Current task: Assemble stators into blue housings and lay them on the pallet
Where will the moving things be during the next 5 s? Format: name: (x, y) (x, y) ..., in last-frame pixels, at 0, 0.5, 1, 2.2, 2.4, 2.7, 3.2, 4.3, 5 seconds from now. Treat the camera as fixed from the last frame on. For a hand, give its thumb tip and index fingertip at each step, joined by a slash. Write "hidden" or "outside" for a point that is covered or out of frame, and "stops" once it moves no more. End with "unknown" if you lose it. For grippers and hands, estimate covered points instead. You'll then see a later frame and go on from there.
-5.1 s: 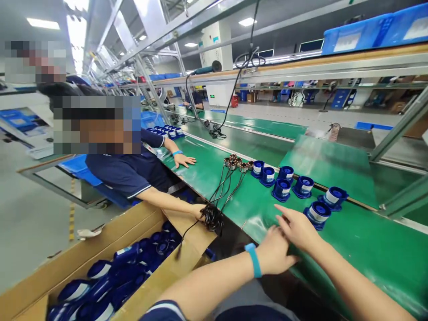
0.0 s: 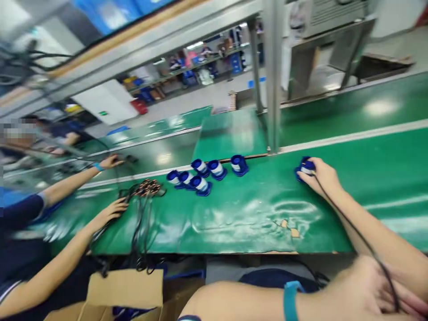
blue plastic housing: (306, 169) (309, 168) (315, 167) stops
blue plastic housing: (239, 166) (239, 166) (239, 166) (239, 166) (239, 166) (239, 166) (239, 166) (240, 181) (241, 186)
stator with black cable: hidden hidden (119, 210) (53, 309) outside (203, 234) (201, 192) (247, 171) (232, 181)

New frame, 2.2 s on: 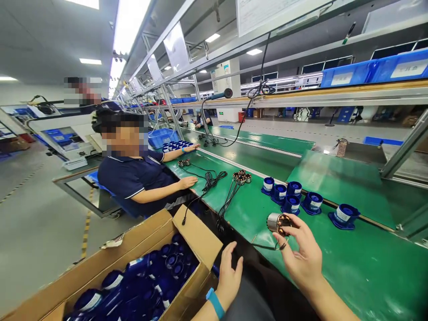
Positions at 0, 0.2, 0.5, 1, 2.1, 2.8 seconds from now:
blue plastic housing: (344, 216) (344, 216) (344, 216) (344, 216) (342, 234) (346, 241)
stator with black cable: (278, 224) (296, 247) (376, 264) (402, 230) (405, 239) (378, 235)
left hand: (239, 260)/(236, 247) (247, 265)/(240, 250) (254, 255)/(240, 243) (276, 317)/(284, 298) (376, 243)/(350, 215) (380, 250)/(368, 229)
right hand: (280, 237)/(280, 232) (296, 263)/(302, 258) (358, 275)/(379, 282) (393, 238)/(404, 236) (398, 240)/(402, 238) (379, 243)/(380, 227)

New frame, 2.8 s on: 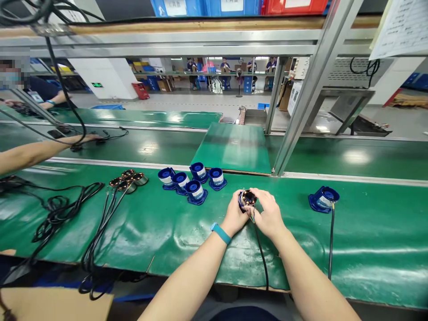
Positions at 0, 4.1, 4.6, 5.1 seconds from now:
left hand: (254, 208)/(246, 192) outside (31, 317)/(50, 296) (46, 263)/(53, 264)

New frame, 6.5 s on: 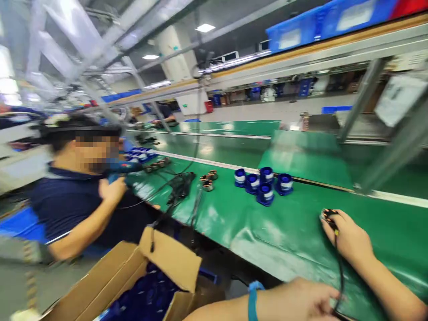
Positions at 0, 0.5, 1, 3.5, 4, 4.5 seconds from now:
blue plastic housing: (284, 184) (294, 184) (306, 214) hidden outside outside
stator with black cable: (328, 217) (365, 208) (356, 210) hidden outside outside
left hand: outside (312, 186)/(311, 182) (336, 216)/(331, 201) unknown
right hand: (323, 219)/(326, 219) (351, 210)/(349, 209) (350, 216)/(354, 199) unknown

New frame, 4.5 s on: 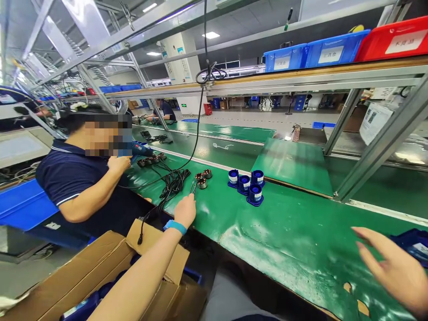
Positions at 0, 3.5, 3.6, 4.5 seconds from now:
blue plastic housing: (255, 195) hidden hidden (279, 213)
stator with black cable: (200, 179) hidden (305, 202) (285, 206)

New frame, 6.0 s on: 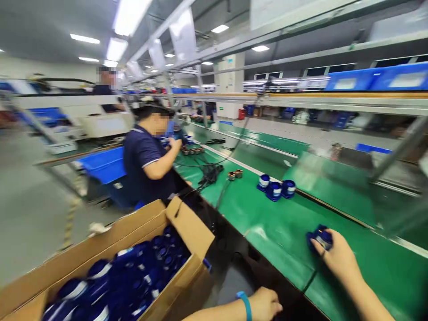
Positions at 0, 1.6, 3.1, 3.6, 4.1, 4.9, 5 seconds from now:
blue plastic housing: (320, 239) hidden hidden hidden hidden outside outside
stator with black cable: (324, 236) hidden hidden hidden hidden outside outside
stator with black cable: (232, 177) (232, 177) (232, 176) (230, 179) (234, 195) (235, 201) (236, 201)
stator with black cable: (238, 173) (238, 173) (238, 173) (237, 176) (238, 187) (240, 194) (243, 197)

